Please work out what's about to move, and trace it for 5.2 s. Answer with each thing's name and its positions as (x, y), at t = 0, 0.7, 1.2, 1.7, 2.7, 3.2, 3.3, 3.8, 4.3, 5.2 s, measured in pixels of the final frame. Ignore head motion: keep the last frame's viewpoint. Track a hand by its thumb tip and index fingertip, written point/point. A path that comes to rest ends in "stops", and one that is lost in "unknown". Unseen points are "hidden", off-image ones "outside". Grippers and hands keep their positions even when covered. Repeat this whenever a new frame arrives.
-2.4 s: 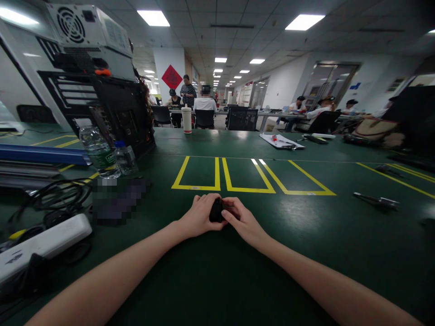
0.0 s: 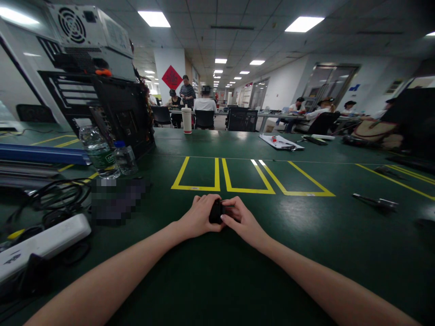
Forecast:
black computer mouse: (216, 212) (216, 212) (216, 213) (216, 211) (212, 218) (127, 297) (82, 301) (44, 319) (214, 209) (216, 212)
left hand: (224, 226)/(225, 202) (225, 225)/(225, 202) (224, 226)/(225, 203) (226, 223)/(223, 200) (222, 235)/(220, 208) (138, 308)/(152, 283) (101, 301)/(115, 274) (60, 318)/(72, 285) (218, 220)/(218, 205) (221, 227)/(224, 200)
right hand: (224, 218)/(223, 208) (224, 217)/(223, 209) (226, 220)/(223, 206) (232, 212)/(227, 202) (226, 234)/(222, 214) (221, 241)/(221, 220) (239, 208)/(237, 203) (239, 209)/(236, 205) (229, 209)/(225, 207) (225, 221)/(219, 207)

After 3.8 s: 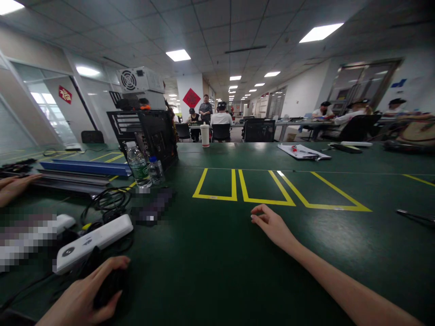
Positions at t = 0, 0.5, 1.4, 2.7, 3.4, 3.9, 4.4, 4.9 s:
black computer mouse: (111, 286) (231, 217) (233, 219) stops
left hand: (119, 288)/(126, 265) (235, 227)/(235, 213) (238, 233)/(240, 209) (238, 232)/(243, 209) (238, 232)/(243, 210) (239, 233)/(243, 208) stops
right hand: (255, 218)/(252, 214) (245, 217)/(242, 215) (242, 227)/(235, 214) (241, 223)/(239, 215) stops

